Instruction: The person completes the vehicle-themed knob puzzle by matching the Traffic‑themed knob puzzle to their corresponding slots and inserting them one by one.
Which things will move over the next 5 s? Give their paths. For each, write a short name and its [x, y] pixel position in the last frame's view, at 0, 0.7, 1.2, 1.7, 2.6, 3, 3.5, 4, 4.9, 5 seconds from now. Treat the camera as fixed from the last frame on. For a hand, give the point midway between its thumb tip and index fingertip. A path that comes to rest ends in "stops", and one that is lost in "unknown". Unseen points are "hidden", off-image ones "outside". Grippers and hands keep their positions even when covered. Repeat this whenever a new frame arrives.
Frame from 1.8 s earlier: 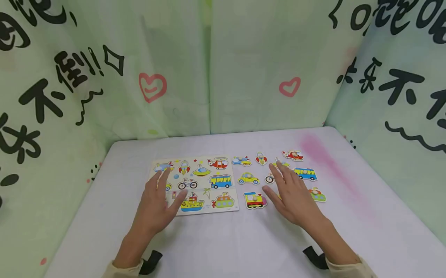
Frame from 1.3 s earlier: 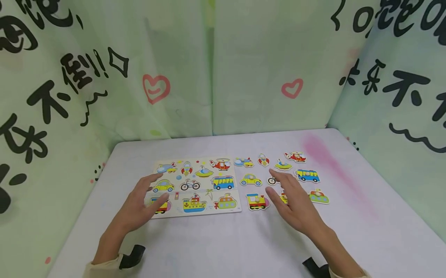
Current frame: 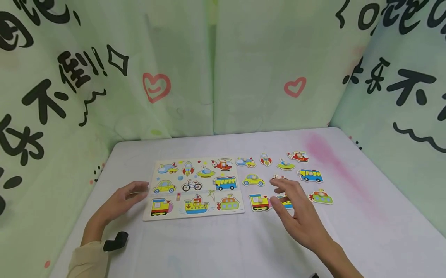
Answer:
left hand: [156, 188] [158, 199] stops
right hand: [275, 189] [273, 184] [260, 175] [258, 170] [253, 161] [251, 161] stops

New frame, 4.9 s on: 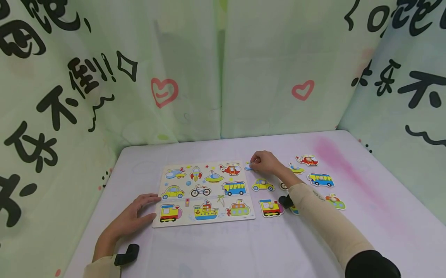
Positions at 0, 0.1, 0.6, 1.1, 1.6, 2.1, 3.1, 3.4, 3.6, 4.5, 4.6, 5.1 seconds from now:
blue and yellow airplane puzzle piece: [253, 167] [253, 167] [252, 166] [252, 163] [246, 160] [236, 159] [214, 160] [207, 160] [203, 162] [186, 167] [184, 167] [180, 169]
right hand: [256, 164] [256, 164] [257, 163] [257, 160] [249, 157] [240, 154] [219, 156] [212, 156] [207, 157] [193, 163] [192, 163] [187, 165]

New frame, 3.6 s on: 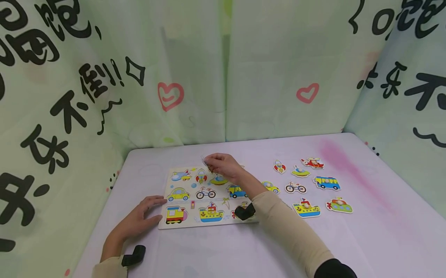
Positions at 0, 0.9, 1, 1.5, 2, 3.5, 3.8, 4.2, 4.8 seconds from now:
blue and yellow airplane puzzle piece: [208, 164] [192, 169] [190, 169] [185, 171] [184, 172] [178, 176] stops
right hand: [212, 159] [198, 165] [197, 165] [192, 167] [191, 168] [186, 172] stops

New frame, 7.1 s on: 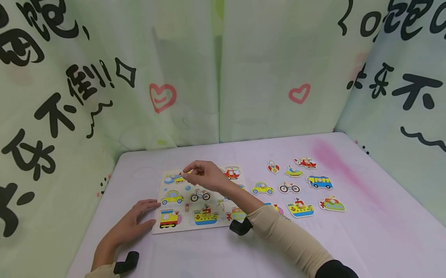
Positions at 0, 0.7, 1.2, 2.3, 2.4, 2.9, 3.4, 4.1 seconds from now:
right hand: [191, 174] [205, 175] [214, 174] [237, 170] [240, 170] [249, 171] [260, 170] [270, 167]

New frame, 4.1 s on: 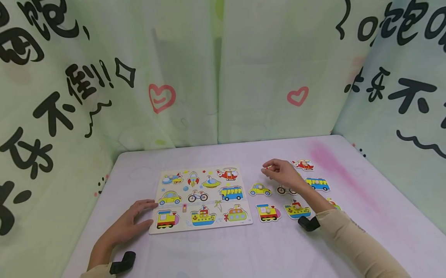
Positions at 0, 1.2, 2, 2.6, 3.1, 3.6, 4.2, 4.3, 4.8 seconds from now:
red-finned rocket puzzle piece: [271, 169] [271, 169] [271, 168] [272, 168] [271, 166] [270, 164] [267, 163] [265, 163] [254, 163]
right hand: [268, 169] [274, 165] [273, 166] [275, 166] [274, 165] [273, 162] [270, 160] [268, 160] [259, 160]

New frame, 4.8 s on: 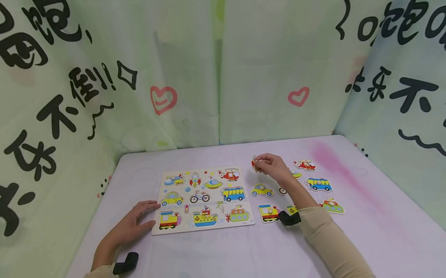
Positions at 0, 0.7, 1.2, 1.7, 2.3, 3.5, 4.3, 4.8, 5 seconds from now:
red-finned rocket puzzle piece: [256, 164] [242, 164] [231, 166] [222, 166] [215, 164] [204, 165] [199, 168] [196, 169] [195, 169]
right hand: [261, 161] [247, 162] [237, 163] [228, 163] [221, 163] [209, 164] [205, 165] [202, 168] [201, 168]

